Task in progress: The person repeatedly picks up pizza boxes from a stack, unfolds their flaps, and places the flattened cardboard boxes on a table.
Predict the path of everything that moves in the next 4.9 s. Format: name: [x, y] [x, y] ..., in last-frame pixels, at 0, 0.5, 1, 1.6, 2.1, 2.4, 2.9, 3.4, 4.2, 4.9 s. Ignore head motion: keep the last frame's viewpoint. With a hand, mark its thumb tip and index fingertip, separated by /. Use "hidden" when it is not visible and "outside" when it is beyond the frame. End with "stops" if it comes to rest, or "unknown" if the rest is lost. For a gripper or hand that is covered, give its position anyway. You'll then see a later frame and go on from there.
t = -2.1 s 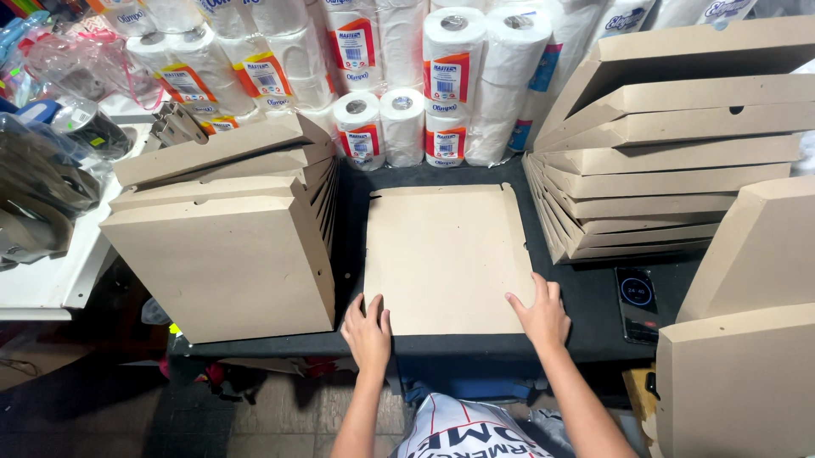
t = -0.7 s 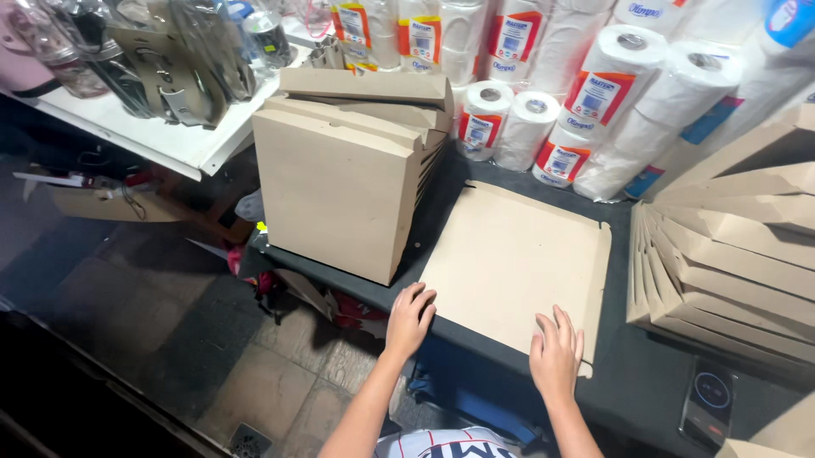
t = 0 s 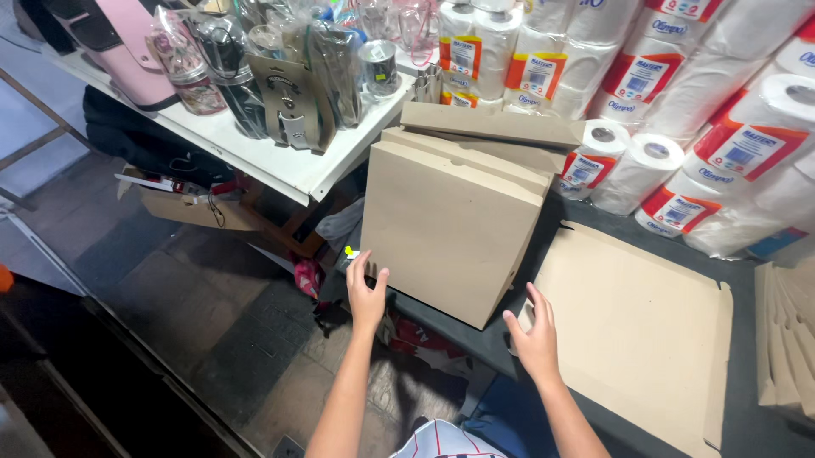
brown cardboard pizza box: [448, 232] [449, 232] [436, 249] [560, 365] [657, 374] [644, 350] [649, 344] [656, 340] [652, 338] [657, 346]
left hand: [382, 269]/[370, 252] [374, 258]/[365, 243] [356, 264]/[355, 254] [442, 333]/[437, 306] [551, 364]/[551, 360] [572, 369]/[569, 375] [620, 417]/[619, 414] [681, 444]/[679, 444] [685, 440]/[672, 442] [649, 444]/[647, 429]
right hand: [508, 311]/[528, 285] [491, 301]/[507, 279] [491, 316]/[502, 293] [582, 350]/[588, 328] [694, 389]/[698, 375] [732, 420]/[722, 409] [692, 444]/[712, 418] [702, 442]/[717, 422] [699, 441]/[714, 418] [726, 457]/[727, 435]

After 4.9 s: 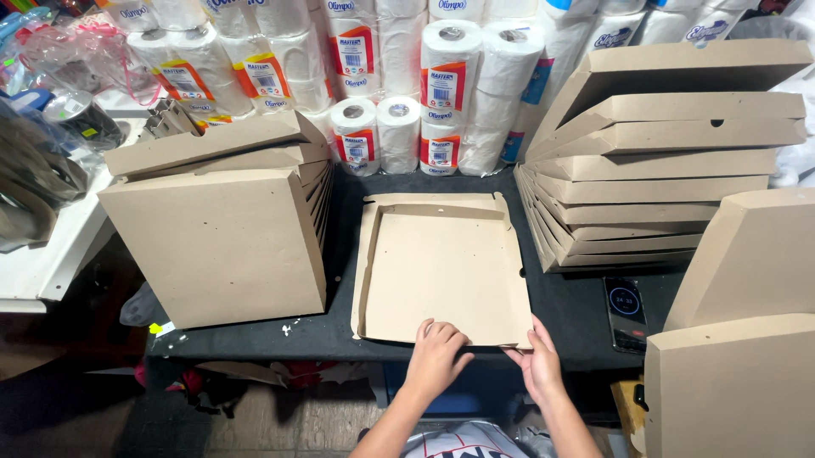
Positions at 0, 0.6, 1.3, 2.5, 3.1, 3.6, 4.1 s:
brown cardboard pizza box: [444, 276] [441, 280] [441, 283] [438, 291] [433, 273] [439, 280] [440, 279]
left hand: [472, 356]/[465, 346] [390, 366]/[400, 358] [423, 372]/[428, 374] [367, 336]/[364, 339] [424, 363]/[426, 359] [422, 365]/[433, 368] [425, 363]/[433, 365]
right hand: [529, 332]/[527, 314] [570, 314]/[544, 304] [483, 331]/[483, 321] [523, 322]/[514, 322] [440, 350]/[444, 338] [477, 345]/[471, 342] [464, 352]/[468, 336]

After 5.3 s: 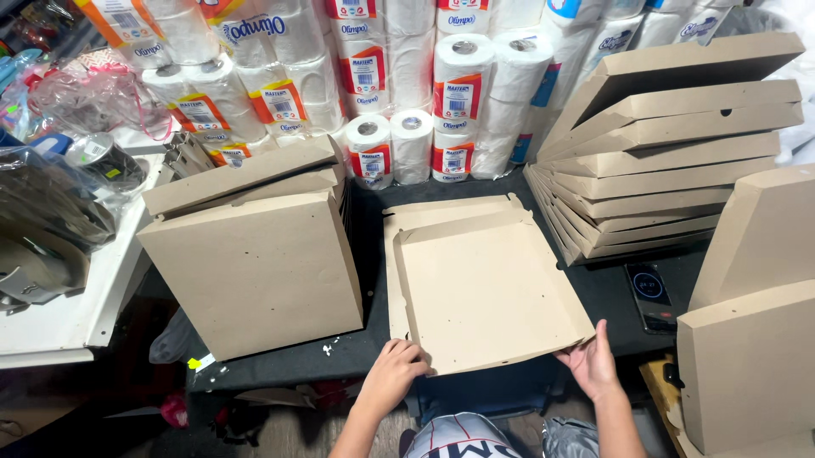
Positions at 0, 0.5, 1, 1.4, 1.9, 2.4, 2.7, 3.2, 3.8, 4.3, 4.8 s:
brown cardboard pizza box: [486, 293] [490, 287] [502, 296] [504, 310] [502, 308] [475, 283] [473, 268] [470, 278] [468, 276] stops
left hand: [425, 373]/[431, 373] [441, 370]/[446, 371] [446, 411]/[447, 352] [419, 340]/[426, 329] [390, 324]/[395, 324] [374, 304]/[368, 320] [394, 296]/[372, 281] [401, 314]/[389, 291] [405, 316]/[400, 302] [415, 319]/[405, 304] [364, 362]/[360, 348]
right hand: [605, 319]/[570, 309] [540, 335]/[542, 324] [564, 338]/[556, 321] [579, 335]/[568, 312] [599, 328]/[607, 300] [560, 327]/[556, 309] [555, 305]/[551, 297] [541, 291]/[548, 285] [535, 294]/[539, 277] [535, 293]/[539, 279] [472, 307]/[471, 289]

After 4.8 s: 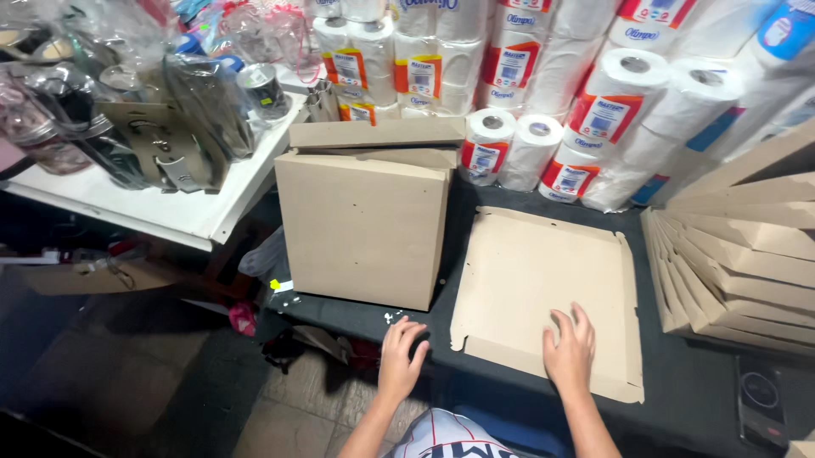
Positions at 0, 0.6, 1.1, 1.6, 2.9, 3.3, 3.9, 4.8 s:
brown cardboard pizza box: [362, 232] [362, 232] [368, 253] [496, 329] [560, 299] [560, 299] [560, 303] [574, 324]
left hand: [427, 341]/[426, 327] [304, 277]/[279, 265] [308, 293]/[298, 286] [397, 350]/[392, 327] [584, 394]/[584, 393] [596, 390]/[591, 389] [590, 397]/[590, 393] [486, 379]/[488, 383]
right hand: [548, 330]/[553, 312] [433, 288]/[452, 254] [441, 297]/[455, 268] [542, 299]/[538, 286] [622, 396]/[631, 374] [618, 396]/[625, 376] [621, 400]/[627, 382] [701, 405]/[674, 391]

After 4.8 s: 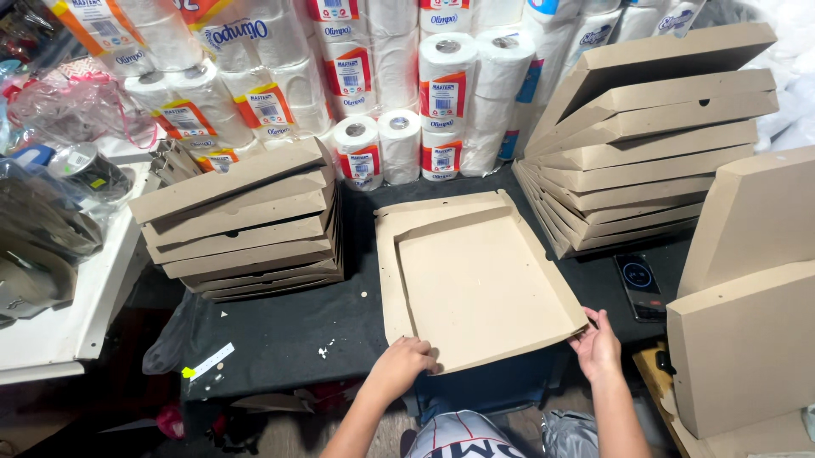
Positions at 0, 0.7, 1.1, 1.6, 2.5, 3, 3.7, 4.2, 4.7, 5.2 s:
brown cardboard pizza box: [484, 289] [485, 281] [493, 290] [487, 296] [478, 272] [480, 277] [484, 283] [479, 293] [476, 273] [482, 279]
left hand: [431, 370]/[435, 373] [451, 372]/[456, 371] [446, 371]/[454, 354] [401, 337]/[412, 330] [462, 349]/[460, 350] [448, 363]/[459, 369] [444, 361]/[445, 349] [395, 352]/[400, 355] [440, 358]/[440, 356] [450, 374]/[458, 371]
right hand: [604, 310]/[583, 308] [524, 330]/[522, 323] [556, 319]/[545, 314] [586, 299]/[560, 293] [498, 335]/[492, 330] [515, 337]/[507, 334] [531, 334]/[526, 316] [565, 304]/[549, 309] [519, 334]/[493, 326] [495, 352]/[494, 339]

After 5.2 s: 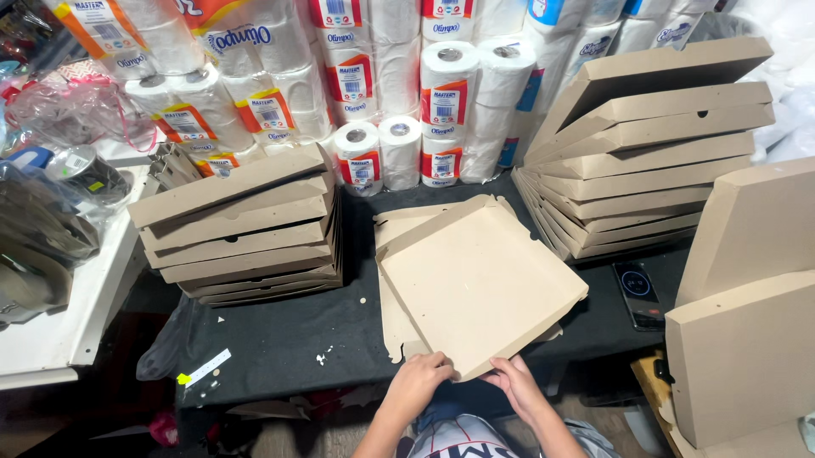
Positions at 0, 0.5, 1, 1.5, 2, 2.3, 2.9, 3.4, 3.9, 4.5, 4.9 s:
brown cardboard pizza box: [479, 285] [474, 282] [468, 285] [471, 293] [480, 303] [477, 305] [449, 289] [460, 312] [458, 275] stops
left hand: [446, 381]/[455, 378] [452, 378]/[452, 382] [448, 375]/[456, 379] [458, 400]/[450, 369] [400, 343]/[414, 337] [384, 353]/[400, 342] [361, 327]/[365, 324] [390, 353]/[370, 326] [389, 321]/[379, 292] [411, 314]/[403, 300] [402, 325]/[401, 313]
right hand: [492, 358]/[491, 345] [486, 357]/[485, 344] [488, 359]/[485, 347] [509, 352]/[502, 340] [521, 359]/[512, 349] [541, 338]/[524, 313] [539, 341]/[541, 312] [546, 327]/[551, 325] [544, 306]/[555, 291] [535, 315]/[539, 301] [534, 318]/[533, 304]

